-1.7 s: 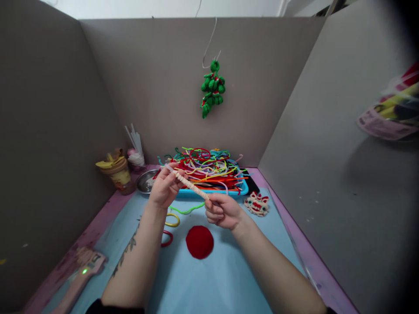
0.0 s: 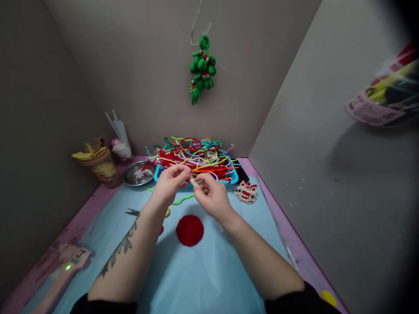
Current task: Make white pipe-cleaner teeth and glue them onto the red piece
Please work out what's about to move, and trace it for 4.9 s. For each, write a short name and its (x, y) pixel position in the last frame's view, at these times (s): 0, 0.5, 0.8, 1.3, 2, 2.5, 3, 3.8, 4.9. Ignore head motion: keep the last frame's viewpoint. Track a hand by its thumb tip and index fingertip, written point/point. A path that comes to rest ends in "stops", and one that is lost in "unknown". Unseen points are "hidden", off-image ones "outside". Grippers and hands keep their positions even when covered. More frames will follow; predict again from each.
white coiled pipe cleaner: (194, 182) (190, 176) (182, 172) (188, 173) (197, 173) (191, 172) (178, 168) (176, 168) (183, 170)
thin translucent stick: (193, 181) (188, 174) (179, 170) (187, 171) (186, 168) (186, 167) (174, 166) (178, 170) (183, 170)
left hand: (192, 171)/(190, 174) (185, 165)/(183, 168) (168, 157)/(166, 159) (181, 164)/(177, 163) (199, 175)/(196, 173) (177, 162)/(177, 158) (171, 162)/(167, 158) (181, 167)/(177, 162) (189, 171)/(185, 165)
right hand: (196, 188)/(194, 184) (192, 187)/(197, 169) (196, 185)/(195, 188) (198, 182)/(197, 188) (200, 179)/(198, 185) (197, 181)/(194, 183) (196, 187)/(191, 185) (196, 188)/(194, 192) (195, 182)/(194, 183)

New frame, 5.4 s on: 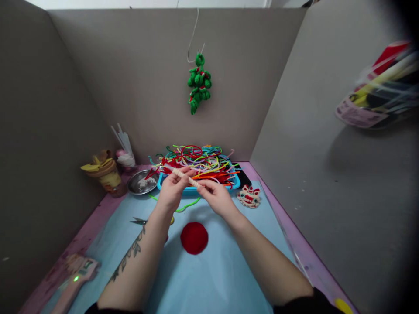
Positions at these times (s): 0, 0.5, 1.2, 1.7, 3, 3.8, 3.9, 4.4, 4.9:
thin translucent stick: (184, 175) (181, 175) (183, 176) (183, 176) (182, 176) (177, 175) stops
left hand: (189, 175)/(188, 169) (177, 172)/(174, 166) (179, 174)/(174, 167) (183, 175)/(178, 165) (190, 179)/(184, 170) (178, 171)/(171, 165) (180, 172)/(173, 165) (190, 180)/(184, 174) (188, 179)/(182, 172)
right hand: (197, 187)/(195, 185) (201, 187)/(203, 190) (202, 187)/(204, 191) (202, 187)/(205, 191) (198, 186)/(197, 185) (202, 183)/(204, 184) (202, 183)/(204, 184) (199, 184)/(199, 185) (201, 182)/(199, 183)

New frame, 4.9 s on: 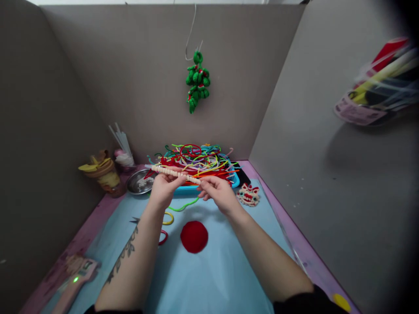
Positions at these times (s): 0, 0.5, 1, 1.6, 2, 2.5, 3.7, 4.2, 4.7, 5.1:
white coiled pipe cleaner: (177, 174) (176, 174) (178, 175) (183, 176) (188, 179) (183, 178) stops
thin translucent stick: (174, 174) (175, 174) (176, 175) (183, 176) (188, 179) (182, 177) stops
left hand: (187, 178)/(181, 171) (183, 174)/(175, 170) (186, 176)/(180, 171) (188, 179)/(184, 173) (190, 177)/(188, 178) (177, 171)/(175, 168) (182, 173)/(180, 170) (177, 171)/(174, 166) (175, 170)/(172, 166) (181, 173)/(180, 166)
right hand: (200, 181)/(198, 183) (201, 182)/(202, 182) (203, 181)/(205, 180) (195, 186)/(192, 185) (195, 185)/(196, 194) (197, 184)/(196, 189) (195, 185)/(196, 193) stops

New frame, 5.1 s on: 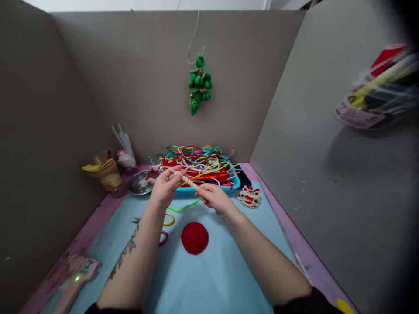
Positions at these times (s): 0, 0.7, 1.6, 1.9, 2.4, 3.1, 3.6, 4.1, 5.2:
white coiled pipe cleaner: (186, 180) (182, 177) (181, 177) (178, 175) (179, 177) (180, 177) (176, 172) (161, 170) (194, 204)
thin translucent stick: (185, 179) (180, 176) (179, 176) (175, 174) (177, 176) (177, 176) (178, 173) (196, 178) hidden
left hand: (182, 174)/(181, 168) (180, 174)/(176, 168) (191, 180)/(186, 173) (183, 175)/(176, 169) (185, 178)/(180, 165) (190, 179)/(184, 169) (178, 171)/(174, 168) (158, 165)/(153, 164) (188, 204)/(184, 194)
right hand: (196, 188)/(196, 196) (201, 180)/(197, 187) (201, 182)/(198, 183) (204, 179)/(199, 178) (201, 181)/(200, 188) (201, 183)/(199, 188) (202, 182)/(202, 187) (207, 182)/(206, 185) (216, 204)/(207, 204)

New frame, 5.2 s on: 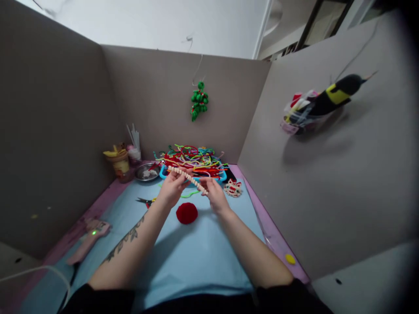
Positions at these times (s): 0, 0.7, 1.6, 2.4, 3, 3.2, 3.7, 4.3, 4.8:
white coiled pipe cleaner: (190, 178) (191, 211) (193, 217) (191, 216) (192, 209) (190, 210) (189, 212) (189, 212) (191, 209)
left hand: (187, 175)/(184, 170) (184, 214)/(186, 209) (190, 220)/(191, 217) (189, 218)/(187, 218) (188, 209)/(188, 209) (184, 209)/(187, 209) (184, 210)/(187, 211) (190, 212)/(188, 212) (191, 210)/(188, 202)
right hand: (206, 179)/(199, 182) (199, 209)/(197, 209) (195, 220)/(191, 216) (195, 217)/(193, 217) (197, 213)/(193, 210) (197, 212)/(192, 213) (196, 209)/(191, 214) (195, 209)/(190, 213) (193, 208)/(191, 211)

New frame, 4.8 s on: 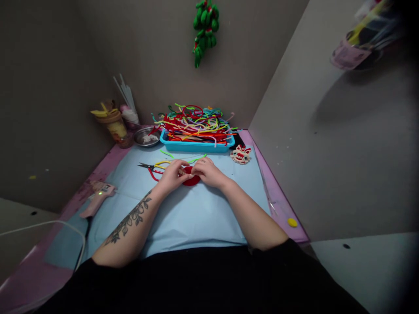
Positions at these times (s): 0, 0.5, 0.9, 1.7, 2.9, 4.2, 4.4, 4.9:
left hand: (192, 175)/(188, 167) (188, 171)/(182, 155) (185, 170)/(182, 159) (193, 173)/(188, 158) stops
right hand: (194, 173)/(192, 176) (196, 172)/(193, 176) (196, 172)/(192, 175) (195, 171)/(191, 172) (202, 170)/(203, 170) (201, 173)/(200, 174) stops

